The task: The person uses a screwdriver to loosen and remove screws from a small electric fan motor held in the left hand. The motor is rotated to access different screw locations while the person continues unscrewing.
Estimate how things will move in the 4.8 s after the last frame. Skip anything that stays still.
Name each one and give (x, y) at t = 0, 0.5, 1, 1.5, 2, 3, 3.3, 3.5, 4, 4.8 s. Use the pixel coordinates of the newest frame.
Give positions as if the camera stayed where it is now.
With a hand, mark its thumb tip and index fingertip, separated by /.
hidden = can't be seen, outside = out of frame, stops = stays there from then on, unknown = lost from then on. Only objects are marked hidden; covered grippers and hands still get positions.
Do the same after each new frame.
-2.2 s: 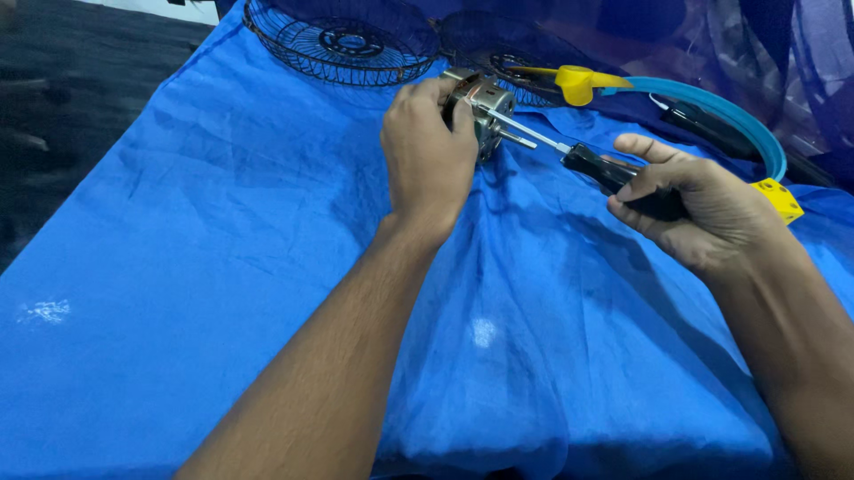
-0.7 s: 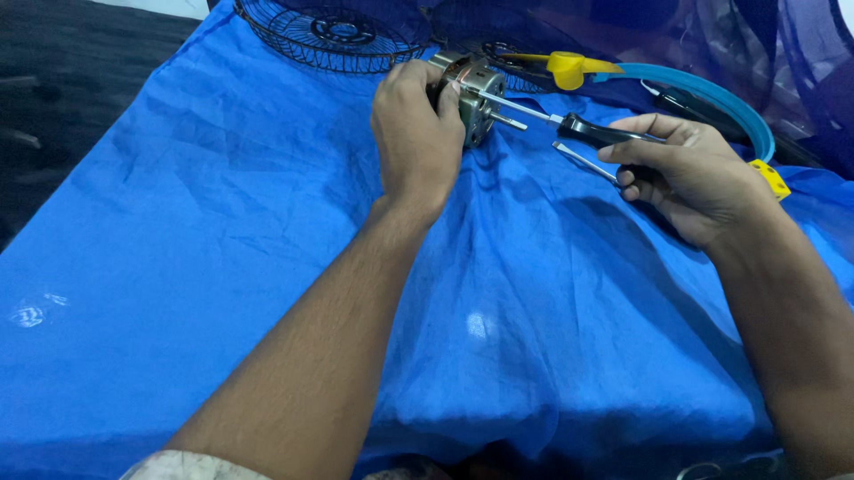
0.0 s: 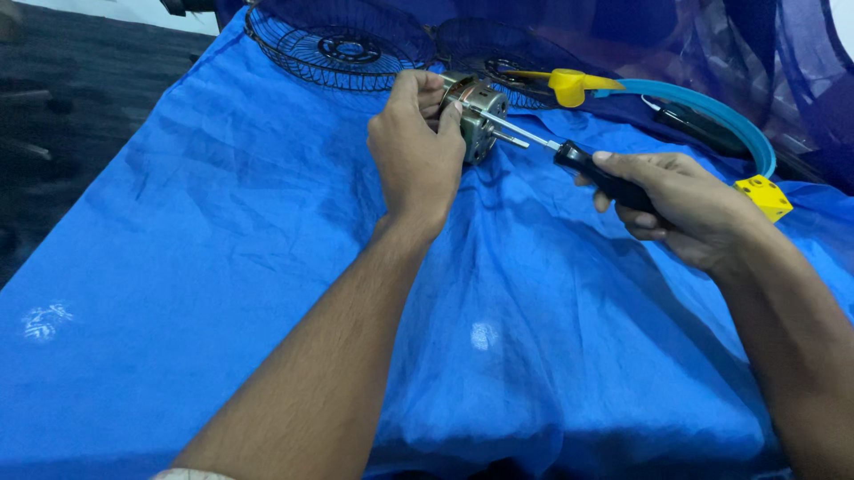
left hand: (455, 103)/(439, 84) (452, 105)/(438, 89) (452, 102)/(441, 88) (453, 103)/(442, 94) (455, 105)/(445, 95) (458, 105)/(447, 97) (456, 102)/(446, 96) (457, 103)/(446, 95) (455, 103)/(445, 100) (454, 107)/(446, 103)
right hand: (602, 165)/(591, 189) (589, 183)/(589, 170) (604, 171)/(607, 167) (603, 170)/(606, 189) (595, 168)/(596, 184) (601, 178)/(602, 172) (589, 188)/(592, 160) (614, 162)/(607, 180) (608, 167)/(598, 164) (609, 167)/(590, 168)

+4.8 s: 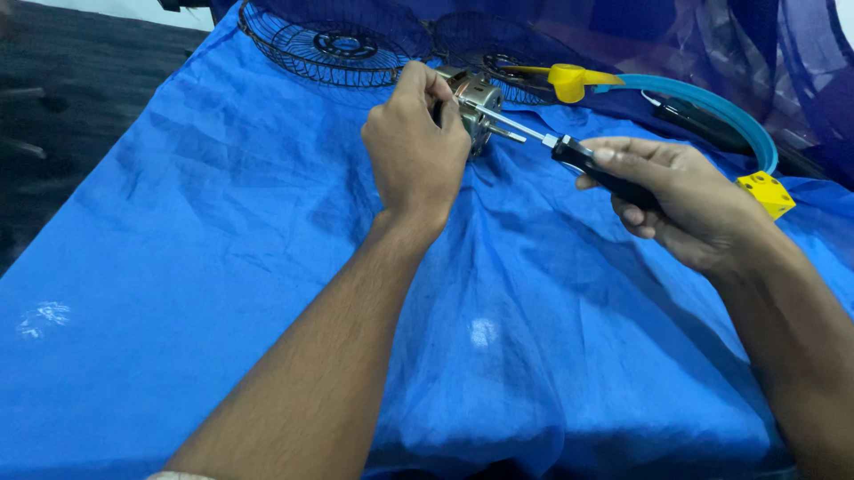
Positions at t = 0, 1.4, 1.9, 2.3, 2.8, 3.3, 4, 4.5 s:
black-handled screwdriver: (566, 149) (563, 142) (565, 138) (559, 144) (559, 144) (559, 144) (560, 142) (560, 129)
left hand: (449, 99)/(440, 94) (446, 97)/(447, 94) (442, 83)/(437, 89) (440, 85)/(433, 89) (442, 86)/(437, 97) (441, 85)/(431, 93) (453, 97)/(422, 99) (453, 89)/(415, 88)
right hand: (608, 160)/(589, 161) (602, 161)/(603, 161) (609, 149)/(603, 157) (603, 169)/(599, 164) (602, 174)/(604, 158) (594, 175)/(602, 163) (600, 173)/(609, 154) (610, 148)/(615, 133)

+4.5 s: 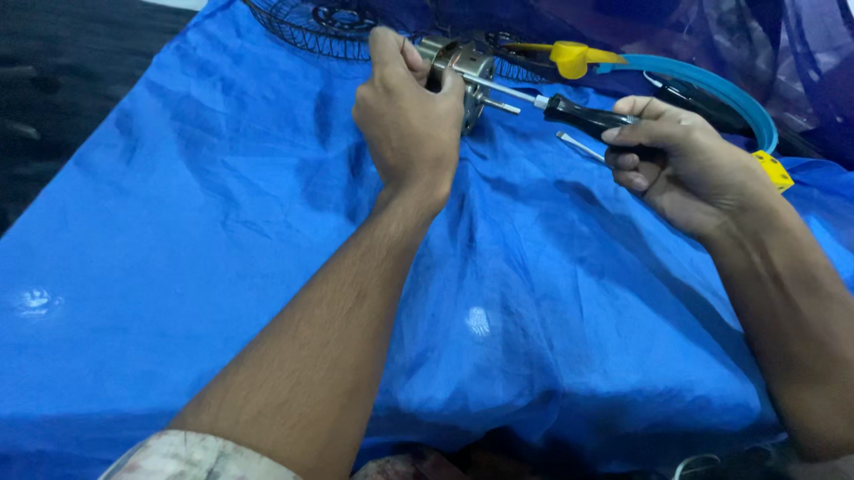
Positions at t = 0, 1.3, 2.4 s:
black-handled screwdriver: (559, 108) (567, 94) (587, 93)
left hand: (451, 65)/(412, 62) (443, 71)/(432, 63) (463, 74)/(442, 72)
right hand: (610, 128)/(615, 112) (631, 101)/(659, 64) (658, 90)/(696, 73)

